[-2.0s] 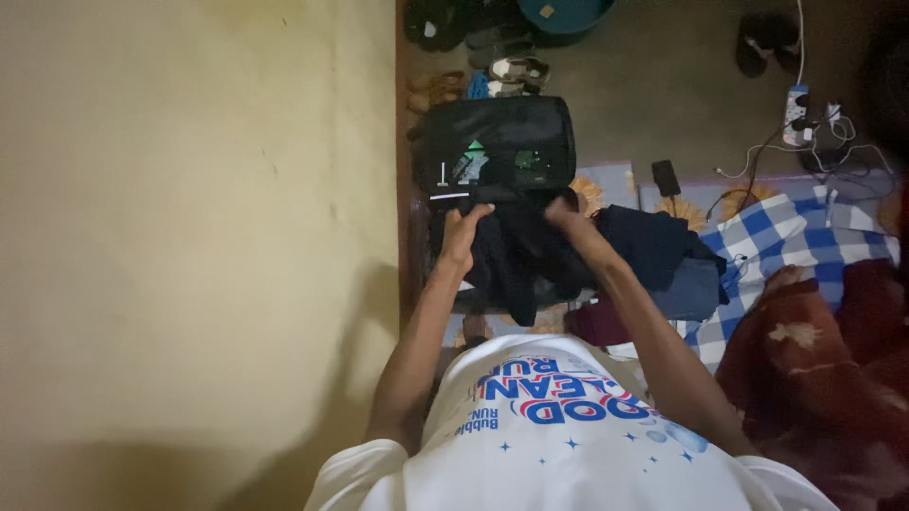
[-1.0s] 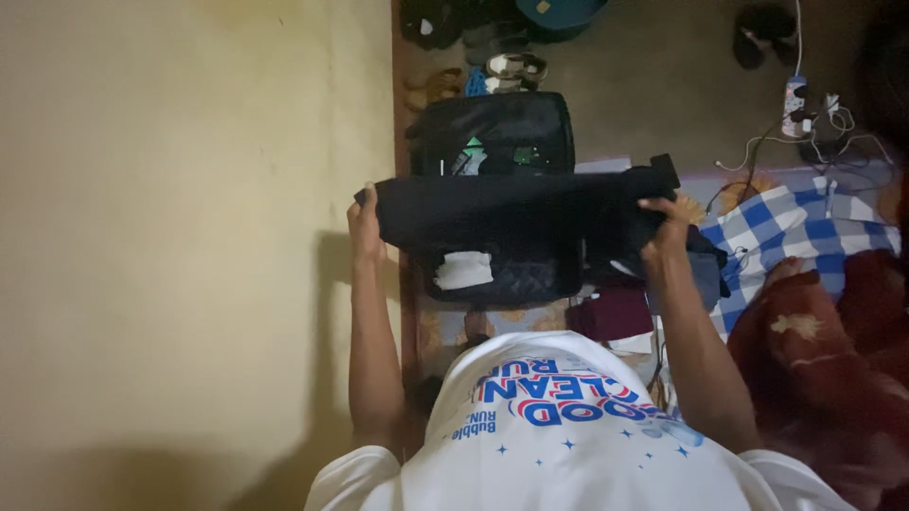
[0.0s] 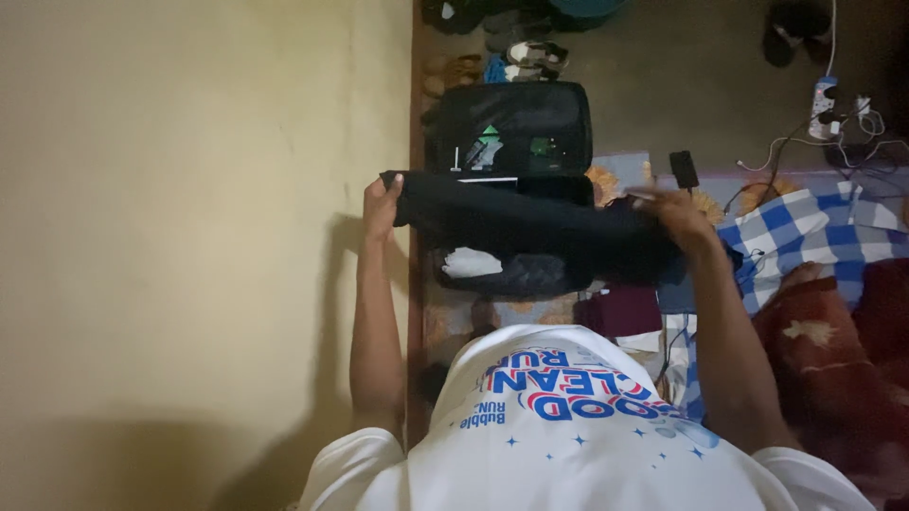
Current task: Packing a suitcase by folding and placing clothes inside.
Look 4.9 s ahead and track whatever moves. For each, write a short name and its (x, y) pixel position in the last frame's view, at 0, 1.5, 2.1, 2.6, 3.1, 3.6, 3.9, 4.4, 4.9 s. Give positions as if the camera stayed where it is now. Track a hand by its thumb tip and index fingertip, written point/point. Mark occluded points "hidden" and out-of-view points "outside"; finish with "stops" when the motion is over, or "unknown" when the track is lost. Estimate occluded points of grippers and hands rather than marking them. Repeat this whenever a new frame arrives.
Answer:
black garment: (528, 224) (533, 216) (523, 205) (522, 207) (534, 213) (538, 218) (535, 233) (533, 244) (530, 248)
left hand: (399, 176)/(405, 179) (404, 173)/(410, 176) (395, 177)/(396, 168) (399, 195)/(397, 173) (389, 186)/(389, 182) (401, 175)/(408, 185) (497, 200)/(495, 199) (534, 216)/(529, 203) (529, 216)/(528, 205)
right hand: (642, 203)/(630, 190) (673, 190)/(674, 161) (666, 188)/(664, 174) (663, 205)/(653, 180) (678, 189)/(679, 182) (669, 181)/(670, 187) (566, 209)/(565, 205) (542, 217)/(537, 209) (548, 227)/(539, 212)

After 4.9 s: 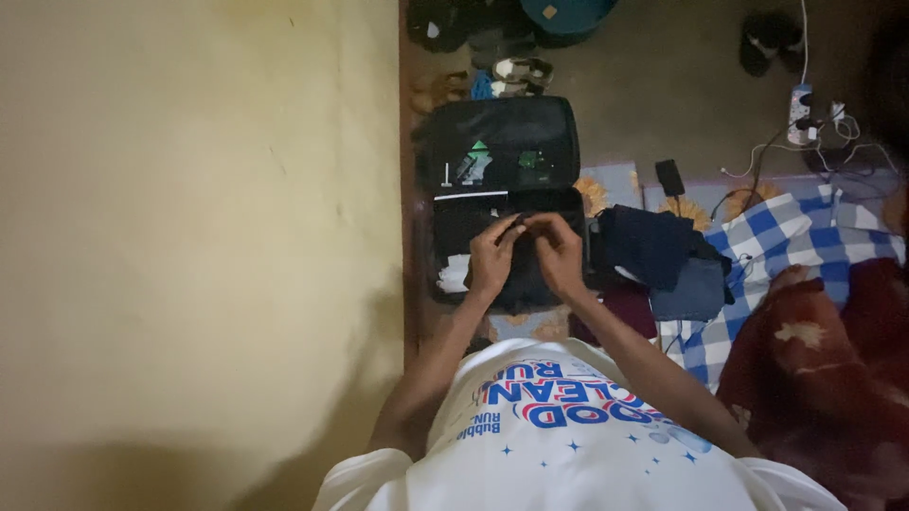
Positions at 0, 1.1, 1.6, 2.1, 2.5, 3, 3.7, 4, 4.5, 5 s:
black garment: (523, 258) (509, 232) (517, 217) (517, 222) (514, 214) (519, 215) (496, 223) (504, 215) (523, 245) (521, 245)
left hand: (521, 227)/(519, 216) (445, 200)/(445, 193) (449, 192)/(448, 184) (450, 192)/(448, 185) (448, 192)/(446, 184) (450, 188)/(449, 181) (477, 186)/(482, 185) (447, 175)/(458, 168) (487, 239)/(479, 218) (480, 245)/(477, 220)
right hand: (540, 237)/(530, 223) (574, 198)/(582, 190) (596, 197)/(596, 194) (602, 200)/(608, 199) (596, 187)/(602, 190) (610, 184)/(605, 194) (528, 246)/(529, 214) (537, 246)/(547, 220) (563, 218)/(554, 210) (569, 206)/(575, 189)

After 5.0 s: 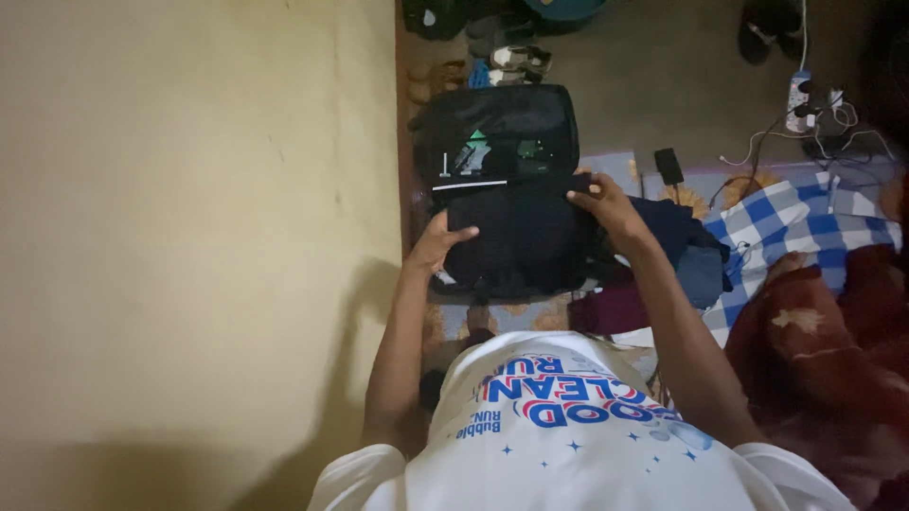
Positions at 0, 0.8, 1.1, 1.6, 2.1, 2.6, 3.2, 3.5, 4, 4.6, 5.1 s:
black garment: (520, 234) (519, 213) (490, 201) (499, 210) (510, 220) (522, 225) (532, 220) (543, 220) (575, 251) (605, 283) (613, 319)
left hand: (478, 235)/(476, 209) (456, 227)/(464, 206) (439, 193)/(419, 190) (465, 217)/(476, 217) (464, 216)/(485, 214) (493, 240)/(483, 204) (505, 237)/(480, 198) (513, 238)/(512, 203) (552, 224)/(550, 210) (583, 284)/(569, 258) (595, 325)/(579, 306)
right hand: (569, 194)/(575, 177) (578, 205)/(577, 184) (539, 234)/(536, 213) (510, 256)/(517, 226) (548, 223)/(542, 216) (560, 228)/(555, 202) (564, 232)/(591, 193) (570, 249)/(571, 206) (607, 250)/(605, 243) (644, 284)/(650, 284) (635, 323)/(648, 319)

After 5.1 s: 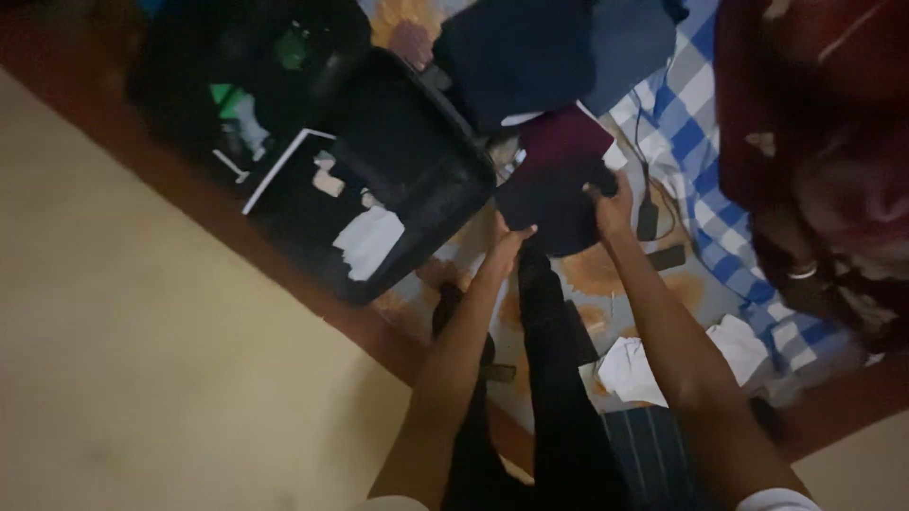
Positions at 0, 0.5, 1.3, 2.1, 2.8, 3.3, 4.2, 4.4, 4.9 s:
black garment: (554, 206) (543, 179) (539, 196) stops
white garment: (369, 241) (369, 241) (369, 241) (386, 250) (389, 262) (352, 322) (314, 349) (312, 354) (306, 359)
left hand: (537, 228)/(509, 202) (525, 216)/(519, 209) (477, 246)/(455, 211) (411, 265)/(402, 259) (406, 281)/(408, 276) (371, 318)/(362, 293) (347, 348)/(321, 320) (371, 361)/(326, 335) (334, 377)/(305, 355)
right hand: (584, 186)/(597, 168) (564, 207)/(566, 175) (462, 215)/(462, 194) (420, 255)/(426, 249) (396, 286)/(410, 261) (375, 293)/(371, 295) (348, 338)/(355, 281) (326, 378)/(328, 312) (347, 325)/(340, 313)

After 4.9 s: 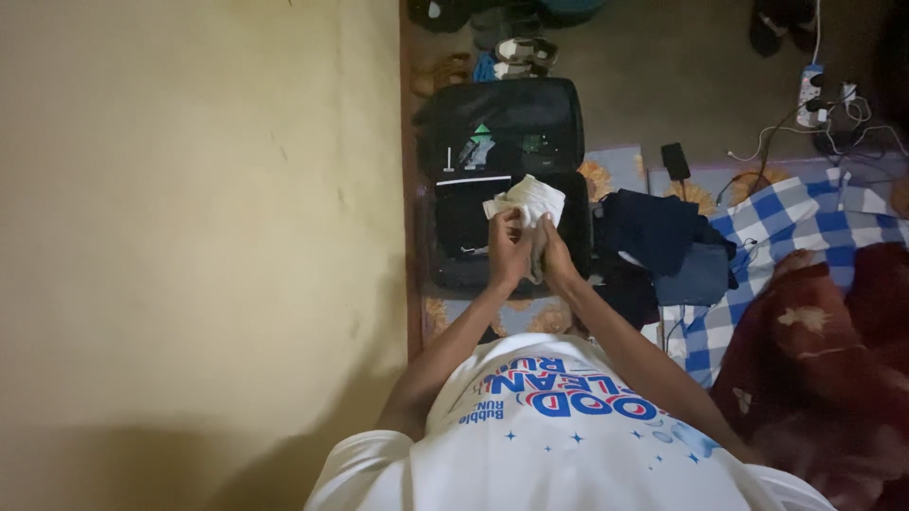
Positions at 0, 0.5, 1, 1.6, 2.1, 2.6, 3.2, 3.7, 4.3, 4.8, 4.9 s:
white garment: (527, 207) (527, 222) (514, 191) (501, 199) (517, 199) (513, 228) (516, 226) (507, 225) (497, 224) stops
left hand: (532, 226)/(517, 211) (458, 230)/(445, 228) (505, 212)/(504, 202) (507, 213)/(506, 201) (498, 209)/(503, 199) (511, 205)/(514, 216) (451, 213)/(496, 197) (473, 208)/(489, 205) (476, 217)/(486, 209) (481, 214)/(483, 200) (480, 213)/(483, 200)
right hand: (548, 216)/(524, 225) (590, 217)/(574, 208) (522, 211)/(516, 226) (519, 219)/(514, 209) (515, 223)/(509, 199) (520, 241)/(521, 192) (541, 197)/(521, 205) (548, 205)/(551, 184) (528, 253)/(530, 203) (552, 221)/(544, 200) (543, 221)/(539, 200)

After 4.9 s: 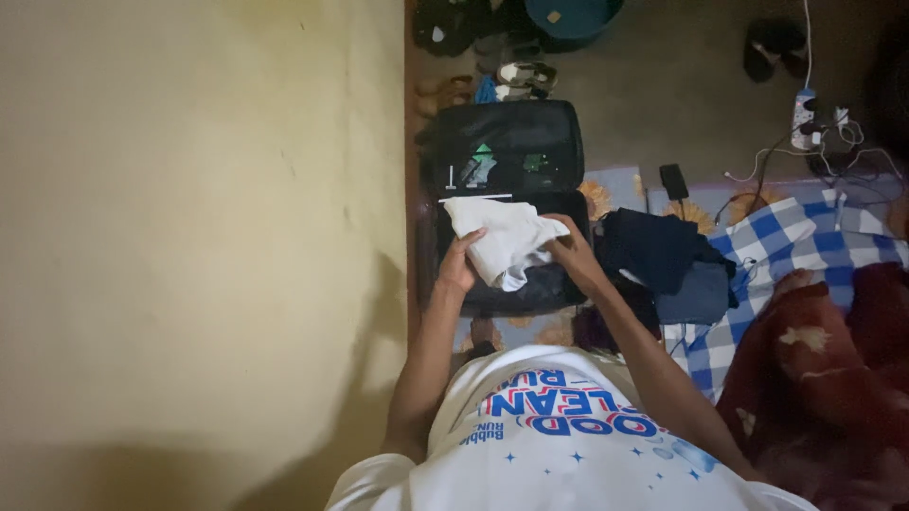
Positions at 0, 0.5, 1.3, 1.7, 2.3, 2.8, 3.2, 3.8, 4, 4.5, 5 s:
white garment: (503, 240) (509, 240) (529, 199) (556, 228) (591, 239) (653, 276) (649, 321) (630, 294) (619, 286) stops
left hand: (482, 232)/(485, 219) (488, 231)/(487, 216) (541, 252)/(531, 209) (527, 243)/(520, 223) (554, 246)/(548, 218) (578, 306)/(583, 284) (585, 336)/(591, 323) (575, 337)/(582, 322) (571, 327)/(577, 318) (505, 315)/(504, 309) (485, 324)/(484, 304)
right hand: (545, 242)/(541, 221) (561, 240)/(562, 219) (540, 226)/(533, 217) (575, 224)/(560, 219) (599, 256)/(585, 244) (617, 326)/(615, 318) (618, 358)/(617, 354) (568, 349)/(584, 343) (581, 326)/(593, 323) (531, 309)/(534, 302) (512, 316)/(512, 318)

